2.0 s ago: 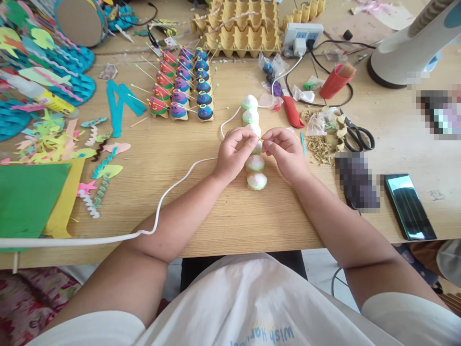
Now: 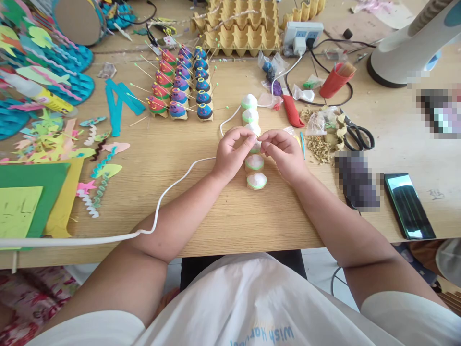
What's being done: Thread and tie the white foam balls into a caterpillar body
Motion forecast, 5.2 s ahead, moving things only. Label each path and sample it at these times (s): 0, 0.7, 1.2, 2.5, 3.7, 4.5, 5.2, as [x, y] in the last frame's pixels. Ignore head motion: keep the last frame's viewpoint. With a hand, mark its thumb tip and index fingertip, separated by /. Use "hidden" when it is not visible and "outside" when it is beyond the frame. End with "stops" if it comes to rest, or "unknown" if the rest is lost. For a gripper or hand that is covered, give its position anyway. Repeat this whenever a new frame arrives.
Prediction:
egg-carton strip with white and green balls: [254, 141] [254, 141] [254, 141] [254, 141] [259, 137] [271, 123] [273, 123]
small yellow clay strip: [259, 141] [260, 141] [259, 140] [260, 139] [282, 129] [296, 121] [297, 121]
left hand: [256, 135]/[255, 139] [253, 134]/[253, 140] [254, 134]/[253, 140] [253, 133]/[253, 140] [241, 126]/[245, 136] [265, 149]/[259, 155] [268, 154]/[268, 152]
right hand: [258, 143]/[260, 142] [259, 142]/[259, 143] [259, 140]/[260, 143] [260, 139]/[261, 142] [286, 118]/[274, 131] [301, 112]/[283, 121] [315, 102]/[293, 122]

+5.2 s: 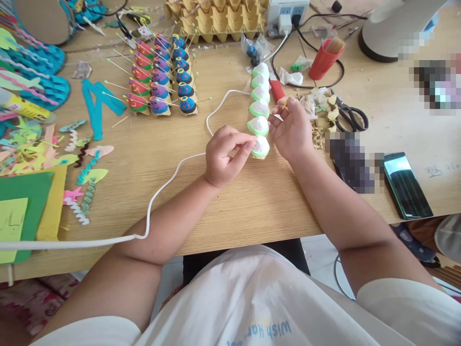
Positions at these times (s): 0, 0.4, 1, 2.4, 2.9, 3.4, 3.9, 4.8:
egg-carton strip with white and green balls: [259, 110] [260, 109] [260, 109] [261, 109] [261, 109] [254, 107] [245, 112] [240, 110]
small yellow clay strip: [284, 106] [285, 104] [285, 105] [284, 105] [284, 105] [275, 110] [256, 119] [250, 126]
left hand: [254, 143]/[255, 142] [255, 146]/[256, 143] [255, 147]/[255, 143] [255, 149]/[247, 145] [250, 141]/[247, 138] [233, 127]/[236, 125] [232, 123]/[235, 120] [244, 130]/[245, 123]
right hand: [300, 82]/[281, 108] [298, 82]/[282, 107] [298, 83]/[282, 107] [293, 84]/[280, 109] [296, 83]/[280, 110] [277, 91]/[273, 111] [255, 110]/[256, 119] [248, 125]/[255, 129]

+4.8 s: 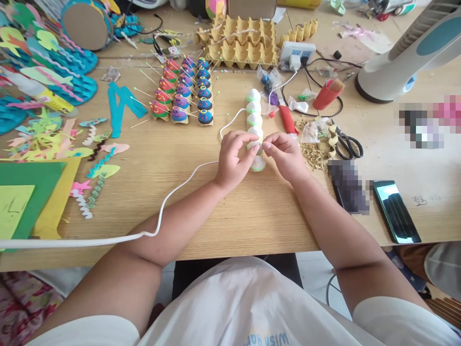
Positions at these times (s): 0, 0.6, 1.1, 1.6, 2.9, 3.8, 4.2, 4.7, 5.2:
left hand: [257, 146]/[257, 140] [262, 150]/[264, 145] [265, 152]/[260, 145] [261, 148]/[258, 148] [262, 150]/[259, 148] [262, 151]/[262, 147] [263, 151]/[262, 146] [261, 149]/[262, 147] [260, 148]/[261, 146]
right hand: [263, 143]/[265, 146] [264, 146]/[260, 152] [269, 140]/[265, 147] [267, 144]/[262, 144] [264, 145]/[264, 155] stops

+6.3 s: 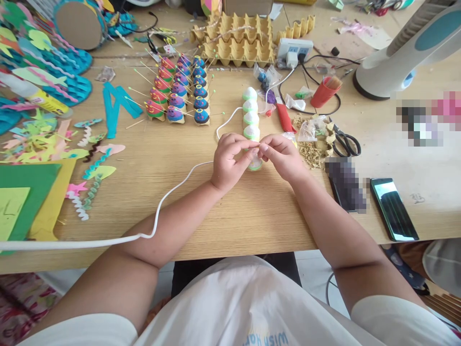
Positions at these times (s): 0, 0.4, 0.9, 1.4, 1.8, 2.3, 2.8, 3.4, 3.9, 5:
left hand: [258, 148]/[258, 144] [254, 145]/[250, 150] [254, 145]/[253, 146] [255, 146]/[256, 145] [256, 147]/[257, 143] [254, 145]/[252, 148] [247, 141]/[253, 145] [257, 147]/[257, 146] [260, 150]/[258, 144] [259, 150]/[259, 146]

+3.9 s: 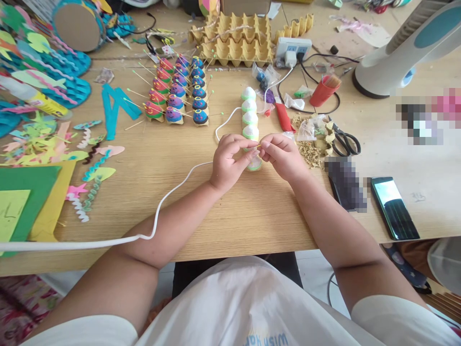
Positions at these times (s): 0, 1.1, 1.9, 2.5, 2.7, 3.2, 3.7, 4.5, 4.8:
right hand: [260, 140]/[261, 150] [259, 144]/[260, 154] [258, 147]/[258, 151] [259, 146]/[259, 149] [258, 146]/[258, 150] [258, 146]/[257, 149] [256, 145]/[256, 150] stops

